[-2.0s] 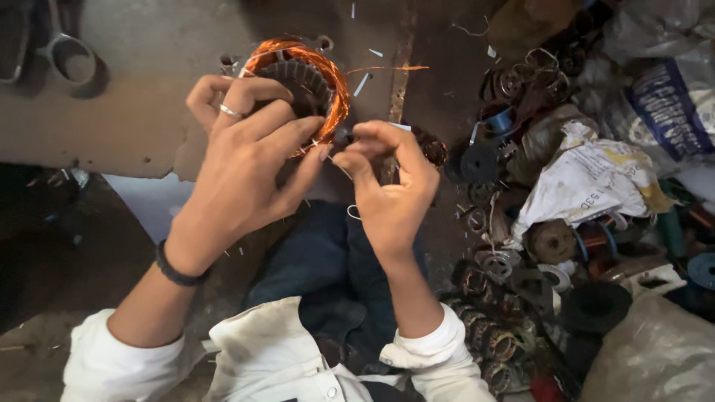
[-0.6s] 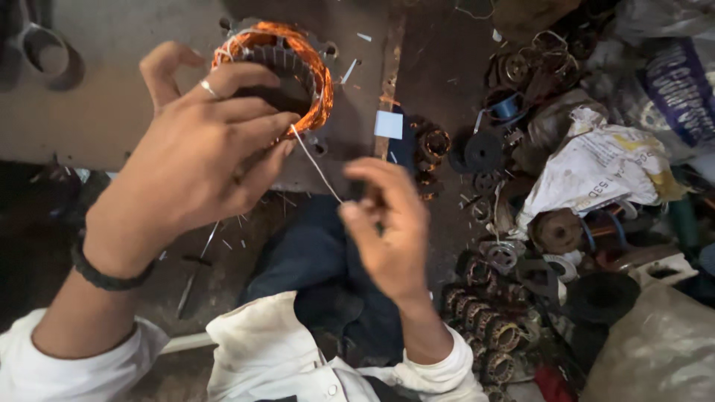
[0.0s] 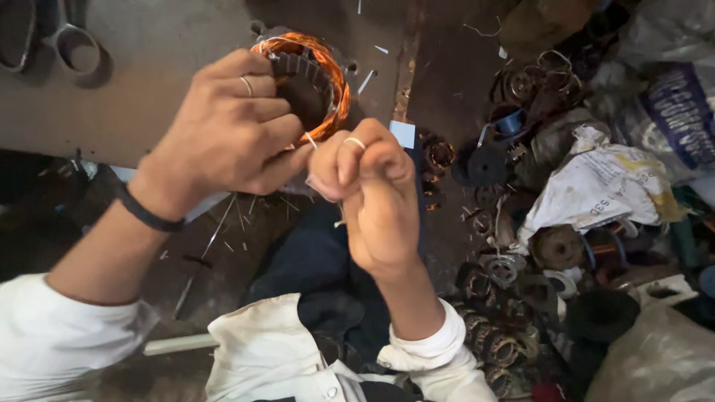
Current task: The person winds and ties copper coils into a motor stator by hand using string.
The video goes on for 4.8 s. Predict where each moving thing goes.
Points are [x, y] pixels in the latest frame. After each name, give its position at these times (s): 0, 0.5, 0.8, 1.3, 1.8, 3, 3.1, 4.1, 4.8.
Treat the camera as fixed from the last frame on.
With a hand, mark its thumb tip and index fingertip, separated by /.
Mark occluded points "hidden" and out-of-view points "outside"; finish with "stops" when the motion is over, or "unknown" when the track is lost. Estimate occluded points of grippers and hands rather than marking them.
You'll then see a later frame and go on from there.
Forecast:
motor stator with copper coils: [295, 90] [295, 87] [284, 78] [293, 87] [295, 83] [290, 86] [288, 86] [289, 91] [293, 98]
white string: [314, 145] [315, 152] [379, 193] [351, 196] [334, 170] [354, 154] [386, 169] [339, 171] [299, 197]
thin copper wire needle: hidden hidden hidden hidden hidden [408, 212] hidden hidden [372, 101]
left hand: [305, 149]/[267, 140] [317, 145]/[296, 128] [312, 132]/[300, 129] [314, 140]/[307, 133] [313, 139]/[307, 129] [317, 139]/[321, 105] [316, 139]/[322, 107] [304, 146]/[330, 105] [304, 150]/[337, 114]
right hand: [374, 158]/[355, 192] [292, 214]/[299, 204] [469, 216]/[443, 206] [399, 218]/[388, 198] [349, 150]/[361, 137] [509, 202]/[509, 160] [583, 253]/[571, 238] [333, 200]/[345, 171] [371, 177]/[348, 204]

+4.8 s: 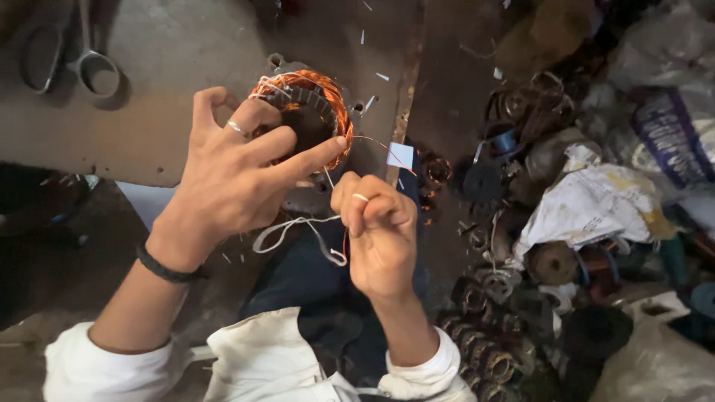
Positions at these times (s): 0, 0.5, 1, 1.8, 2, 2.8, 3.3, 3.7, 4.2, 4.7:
white string: [304, 221] [317, 162] [395, 237] [331, 201] [331, 199] [329, 206] [413, 219] [370, 217] [330, 200] [312, 232]
thin copper wire needle: [385, 148] [385, 148] [373, 149] [362, 149] [369, 155] [370, 139] hidden hidden hidden hidden
left hand: [308, 173]/[341, 141] [319, 166]/[313, 149] [321, 165]/[313, 151] [316, 172]/[313, 160] [316, 172]/[312, 159] [318, 172]/[322, 147] [317, 175]/[315, 156] [310, 183]/[307, 165] [309, 177]/[306, 159] [317, 180]/[286, 176]
right hand: [373, 205]/[349, 228] [316, 233]/[311, 227] [460, 269]/[438, 253] [349, 182]/[361, 164] [338, 174]/[353, 164] [346, 136]/[359, 121] [583, 294]/[573, 304] [487, 274]/[487, 271] [329, 226]/[322, 227] [372, 196]/[352, 222]

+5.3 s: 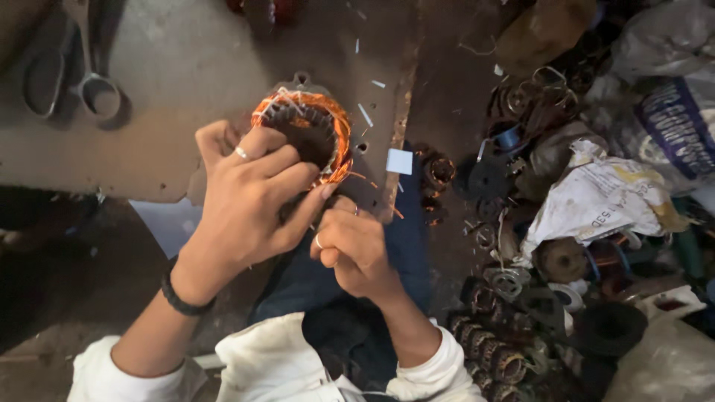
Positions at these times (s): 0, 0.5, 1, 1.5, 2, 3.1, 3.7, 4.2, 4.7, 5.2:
white string: [314, 228] [373, 240] [356, 226] [335, 202] [332, 201] [394, 190] [384, 216] [354, 206] [321, 191] [317, 206]
thin copper wire needle: [369, 181] [362, 186] [355, 191] [366, 208] [361, 209] hidden hidden hidden hidden hidden
left hand: [325, 188]/[307, 186] [321, 199]/[307, 193] [320, 194]/[306, 180] [322, 195]/[307, 180] [320, 193]/[305, 178] [318, 196]/[325, 165] [313, 201]/[321, 172] [327, 192]/[305, 178] [314, 182]/[278, 182] [311, 203]/[270, 187]
right hand: [325, 258]/[320, 247] [422, 268]/[407, 251] [360, 203]/[371, 180] [350, 194]/[364, 189] [346, 200]/[348, 183] [536, 238]/[535, 237] [455, 252]/[466, 239] [391, 247]/[358, 242] [409, 193]/[377, 221] [390, 236]/[379, 250]

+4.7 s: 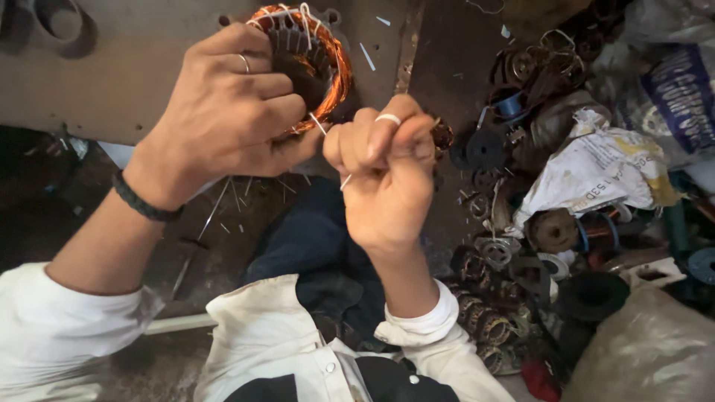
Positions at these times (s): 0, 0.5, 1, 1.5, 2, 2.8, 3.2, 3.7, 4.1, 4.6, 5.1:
white string: [321, 127] [316, 146] [334, 159] [412, 213] [367, 196] [342, 148] [403, 171] [369, 176] [335, 163] [312, 129] [353, 183]
left hand: [313, 126]/[273, 123] [309, 148]/[265, 127] [321, 133]/[293, 128] [325, 130]/[306, 124] [333, 125]/[318, 118] [329, 130]/[331, 104] [325, 131]/[330, 101] [318, 137]/[322, 107] [316, 139]/[305, 113] [300, 133]/[261, 118] [315, 117]/[303, 116]
right hand: [419, 131]/[382, 165] [396, 180]/[382, 199] [310, 247]/[330, 229] [520, 290]/[510, 285] [429, 219]/[430, 212] [324, 106]/[356, 85] [574, 226]/[573, 234] [434, 221]/[445, 203] [337, 210]/[333, 209] [333, 185]/[330, 192] [385, 227]/[387, 221]

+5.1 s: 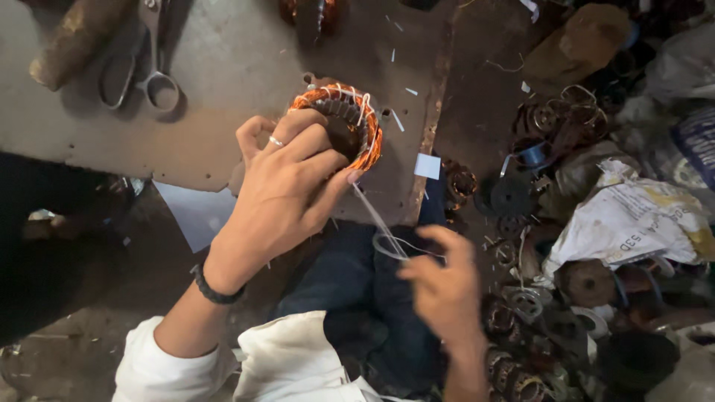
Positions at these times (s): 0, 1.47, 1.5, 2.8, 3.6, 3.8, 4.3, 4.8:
motor stator with copper coils: [334, 132] [343, 116] [343, 120] [338, 126] [340, 118] [342, 126] [341, 121] [353, 129]
white string: [382, 227] [369, 170] [369, 172] [385, 203] [444, 236] [407, 227] [370, 204] [377, 186]
left hand: [356, 174]/[344, 172] [364, 162]/[356, 159] [364, 163]/[356, 159] [360, 172]/[365, 146] [358, 168]/[381, 133] [360, 172]/[386, 138] [354, 174]/[380, 138] [352, 183]/[386, 135]
right hand: [411, 271]/[413, 265] [377, 177]/[391, 166] [375, 176]/[391, 163] [380, 152]/[388, 137] [562, 324]/[567, 326] [483, 285]/[492, 274] [374, 240]/[371, 237] [420, 224]/[400, 239]

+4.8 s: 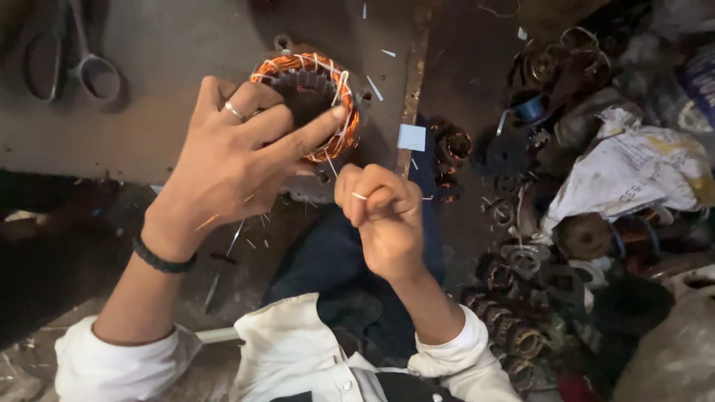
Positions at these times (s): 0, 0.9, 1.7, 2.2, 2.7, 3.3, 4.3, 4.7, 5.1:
motor stator with copper coils: [304, 108] [304, 107] [308, 104] [307, 107] [305, 109] [303, 112] [290, 115] [309, 120] [304, 113]
white string: [333, 169] [408, 227] [339, 207] [364, 209] [316, 192] [419, 194] [335, 204] [331, 183] [361, 213]
thin copper wire needle: hidden hidden [274, 244] [364, 164] [341, 161] hidden [247, 239] hidden hidden
left hand: [312, 168]/[339, 112] [323, 159]/[322, 139] [328, 157]/[326, 138] [327, 158]/[325, 142] [325, 160]/[324, 141] [327, 160]/[331, 134] [309, 177]/[296, 162] [327, 182]/[293, 171] [269, 196]/[243, 168]
right hand: [379, 204]/[367, 222] [552, 298]/[550, 291] [315, 242]/[304, 235] [382, 171]/[384, 167] [346, 166]/[363, 148] [590, 251]/[596, 259] [364, 219]/[347, 229] [379, 236]/[355, 242] [445, 327]/[414, 327]

